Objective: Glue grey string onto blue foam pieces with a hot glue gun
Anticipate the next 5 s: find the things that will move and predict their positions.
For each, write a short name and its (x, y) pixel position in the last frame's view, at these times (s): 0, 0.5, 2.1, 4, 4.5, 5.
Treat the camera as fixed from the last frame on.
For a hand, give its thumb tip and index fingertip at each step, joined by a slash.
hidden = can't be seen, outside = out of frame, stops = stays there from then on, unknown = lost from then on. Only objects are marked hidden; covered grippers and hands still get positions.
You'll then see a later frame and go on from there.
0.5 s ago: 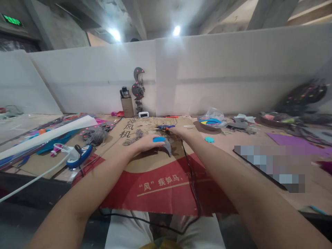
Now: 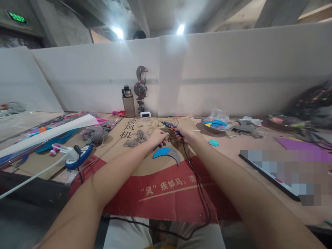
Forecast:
blue hot glue gun: (172, 128) (173, 128) hidden (185, 111) (183, 113) (185, 115)
left hand: (169, 133)/(168, 138) (171, 128)/(171, 133) (172, 124)/(170, 130) unknown

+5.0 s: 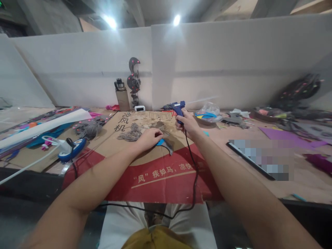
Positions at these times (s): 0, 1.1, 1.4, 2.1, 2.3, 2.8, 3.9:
blue hot glue gun: (176, 107) (179, 106) (181, 104) (181, 102) (179, 102) (179, 105) (179, 110)
left hand: (163, 136)/(164, 138) (166, 151)/(167, 140) (165, 147)/(165, 140) (165, 146)/(164, 142) (166, 147)/(164, 143) (166, 147)/(164, 143) (162, 139)/(163, 137)
right hand: (176, 118)/(179, 115) (180, 114)/(182, 113) (182, 116)/(186, 113) (184, 116)/(186, 112) (183, 116)/(184, 112) (177, 117)/(181, 114) (183, 109)/(179, 113)

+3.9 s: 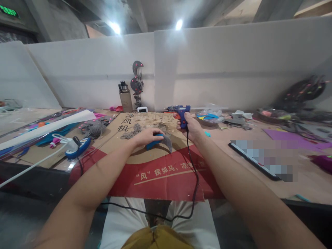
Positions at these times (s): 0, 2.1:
blue foam crescent wrapped in grey string: (162, 140) (154, 119)
left hand: (164, 138)/(165, 137) (155, 123)/(151, 123)
right hand: (185, 110)/(181, 114) (174, 120)/(176, 115)

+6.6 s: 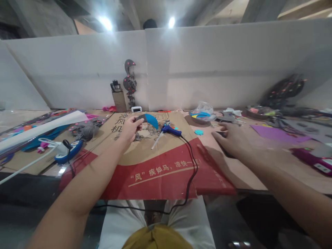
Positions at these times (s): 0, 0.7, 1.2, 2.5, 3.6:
blue hot glue gun: (170, 129) (170, 129) (170, 129) (180, 115) (168, 122)
blue foam crescent wrapped in grey string: (148, 119) (140, 113) (136, 114) (135, 114) (141, 122)
left hand: (145, 119)/(141, 119) (139, 116)/(138, 117) (136, 115)/(134, 117) (137, 117)/(134, 119) (143, 121)/(140, 124)
right hand: (213, 131)/(217, 126) (147, 118)/(147, 122) (144, 126)/(146, 126) (177, 120)/(179, 120) (165, 128)/(167, 130)

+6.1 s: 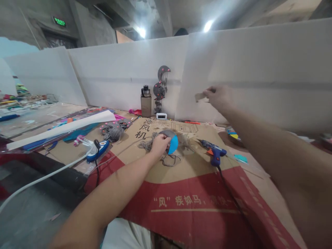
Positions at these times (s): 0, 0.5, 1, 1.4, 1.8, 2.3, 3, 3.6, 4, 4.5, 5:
blue hot glue gun: (213, 150) (213, 150) (213, 137) (213, 127) (210, 134) (201, 139) (217, 135) (224, 131) (212, 138) (208, 139) (205, 141)
blue foam crescent wrapped in grey string: (170, 138) (167, 128) (166, 127) (168, 128) (170, 131) (171, 133) (189, 137) (194, 139) (179, 123) (175, 121) (178, 123)
left hand: (173, 138)/(169, 141) (168, 130)/(165, 131) (166, 127)/(162, 128) (169, 127)/(165, 128) (170, 129)/(166, 131) (171, 130)/(168, 131) (188, 140)/(184, 136) (186, 142)/(185, 143) (179, 131)/(174, 128) (176, 129)/(176, 129) (179, 132)/(178, 129)
right hand: (202, 94)/(201, 96) (205, 189)/(204, 194) unknown

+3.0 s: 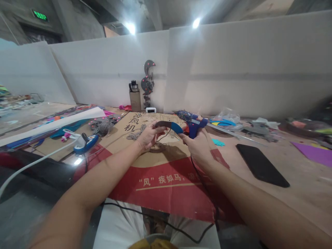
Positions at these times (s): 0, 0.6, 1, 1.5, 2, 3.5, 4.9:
blue hot glue gun: (192, 121) (197, 117) (187, 124) (184, 125) (182, 127) (183, 126) (180, 128)
blue foam crescent wrapped in grey string: (169, 125) (173, 127) (161, 114) (156, 112) (158, 113) (154, 117) (156, 118)
left hand: (167, 128)/(165, 125) (168, 131)/(166, 131) (160, 120)/(157, 118) (158, 119)/(158, 119) (159, 121)/(159, 118) (156, 121)/(160, 121) (160, 126)/(162, 128)
right hand: (179, 132)/(184, 129) (188, 126)/(191, 122) (181, 130)/(183, 125) (180, 132)/(181, 127) (178, 134)/(180, 130) (178, 135)/(180, 130) (176, 136)/(177, 130)

